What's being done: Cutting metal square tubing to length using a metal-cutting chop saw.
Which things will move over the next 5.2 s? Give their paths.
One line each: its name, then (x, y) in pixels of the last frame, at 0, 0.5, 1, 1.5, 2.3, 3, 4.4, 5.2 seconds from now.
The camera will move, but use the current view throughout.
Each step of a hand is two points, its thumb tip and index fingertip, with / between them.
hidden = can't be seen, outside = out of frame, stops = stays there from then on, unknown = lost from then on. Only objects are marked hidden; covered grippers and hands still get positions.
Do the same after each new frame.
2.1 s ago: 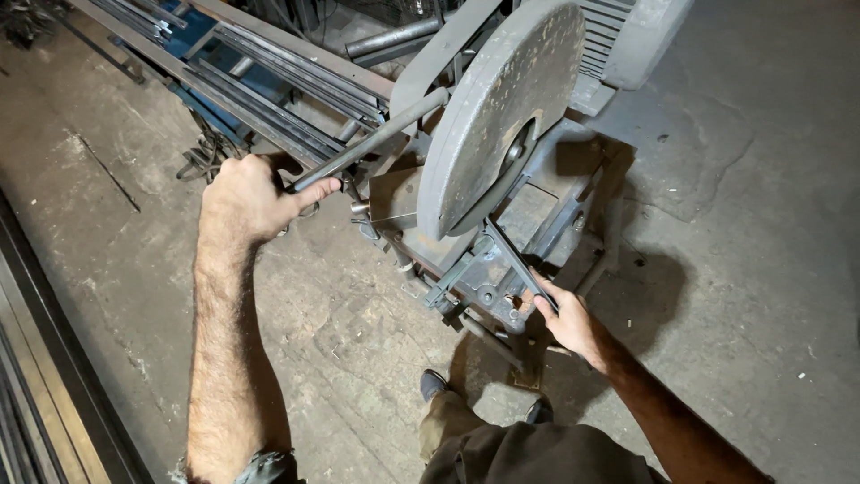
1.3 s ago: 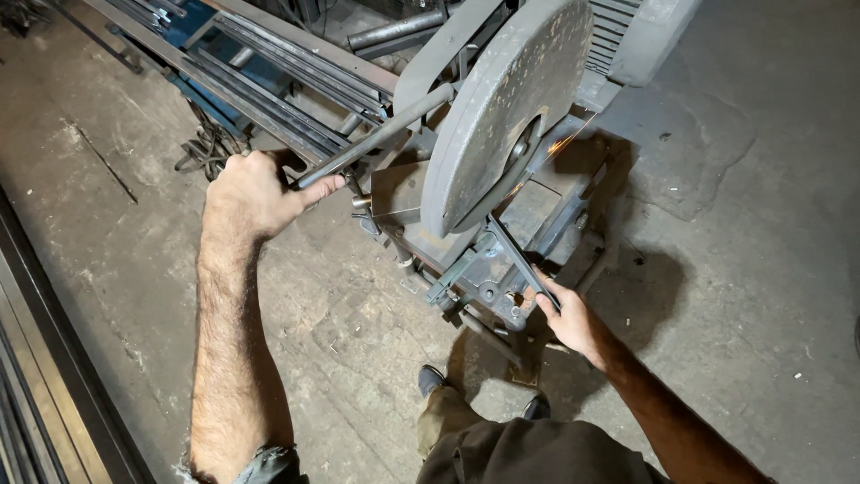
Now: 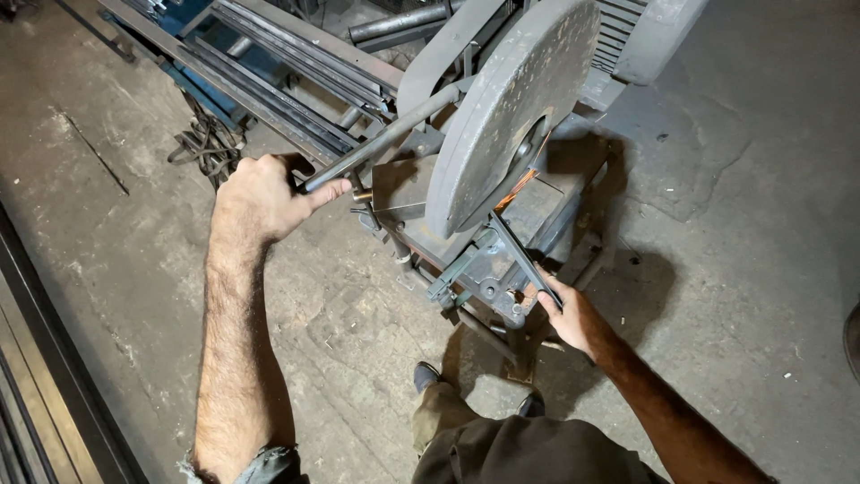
left hand: (349, 192)/(288, 193) (350, 193)/(289, 197) (351, 193)/(285, 200) (350, 198)/(299, 199) (348, 198)/(303, 202) (347, 199)/(308, 198) (345, 201)/(307, 203) (344, 203)/(306, 207)

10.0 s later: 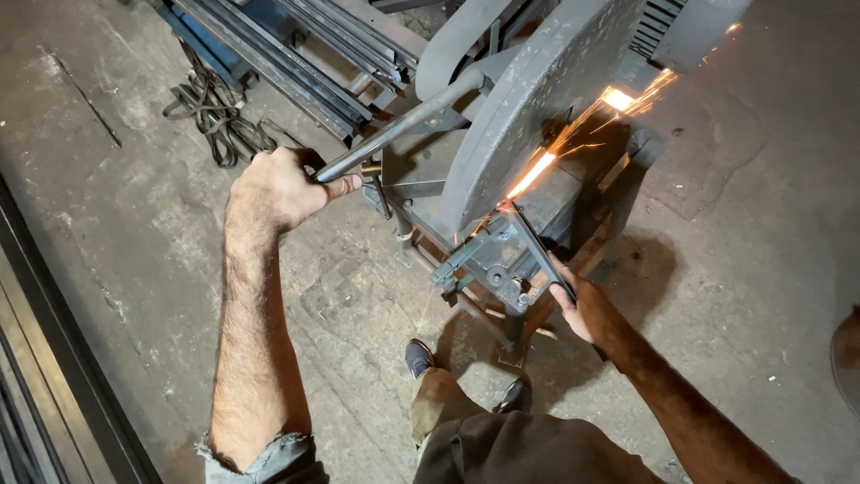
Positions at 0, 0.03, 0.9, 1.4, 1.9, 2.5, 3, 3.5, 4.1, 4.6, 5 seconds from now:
short dark metal bar: (552, 269) (552, 269) (554, 271) (555, 272) (556, 272) (557, 273) (560, 274) (563, 274) stops

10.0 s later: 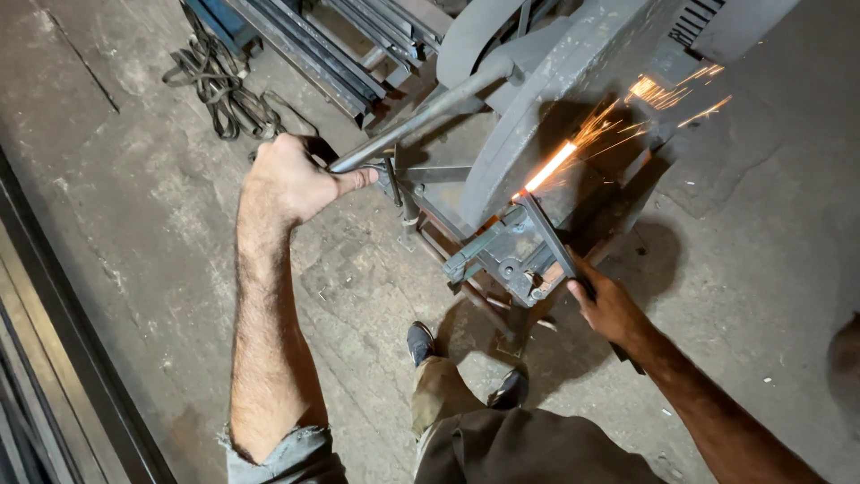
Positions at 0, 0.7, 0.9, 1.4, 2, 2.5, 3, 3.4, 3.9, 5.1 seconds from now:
left hand: (376, 181)/(327, 177) (363, 184)/(310, 183) (362, 184)/(310, 184) (363, 188)/(311, 193) (359, 188)/(312, 192) (360, 190)/(311, 193) (360, 189)/(312, 191) (360, 190)/(311, 194) stops

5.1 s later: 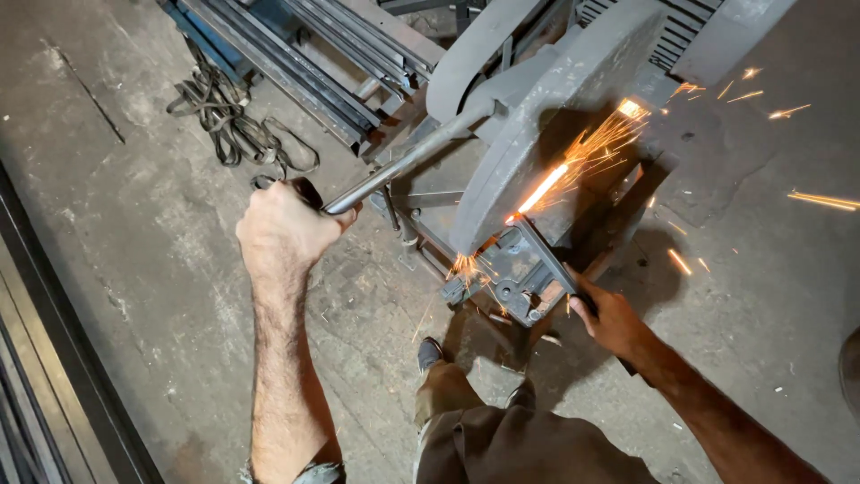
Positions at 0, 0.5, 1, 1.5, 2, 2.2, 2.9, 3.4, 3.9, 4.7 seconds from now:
gray chop saw head with blade guard and handle: (544, 117) (543, 122) (541, 124) (543, 129) (539, 144) (550, 135) outside outside stops
short dark metal bar: (576, 293) (575, 293) (575, 294) (577, 297) (577, 296) (584, 299) (547, 310) (532, 223) (484, 213) (484, 213)
left hand: (355, 212)/(307, 219) (354, 216)/(307, 216) (356, 219)/(305, 213) (359, 222)/(304, 212) (363, 235)/(318, 212) (369, 208)/(316, 176) outside outside (288, 273)/(291, 260) (371, 170)/(365, 168)
right hand: (571, 299)/(567, 263) (570, 299)/(565, 264) (570, 302)/(567, 266) (572, 305)/(567, 270) (573, 304)/(570, 268) (585, 309)/(581, 274) (545, 317)/(568, 300) (525, 242)/(538, 252) (427, 242)/(440, 244) (393, 234)/(388, 238)

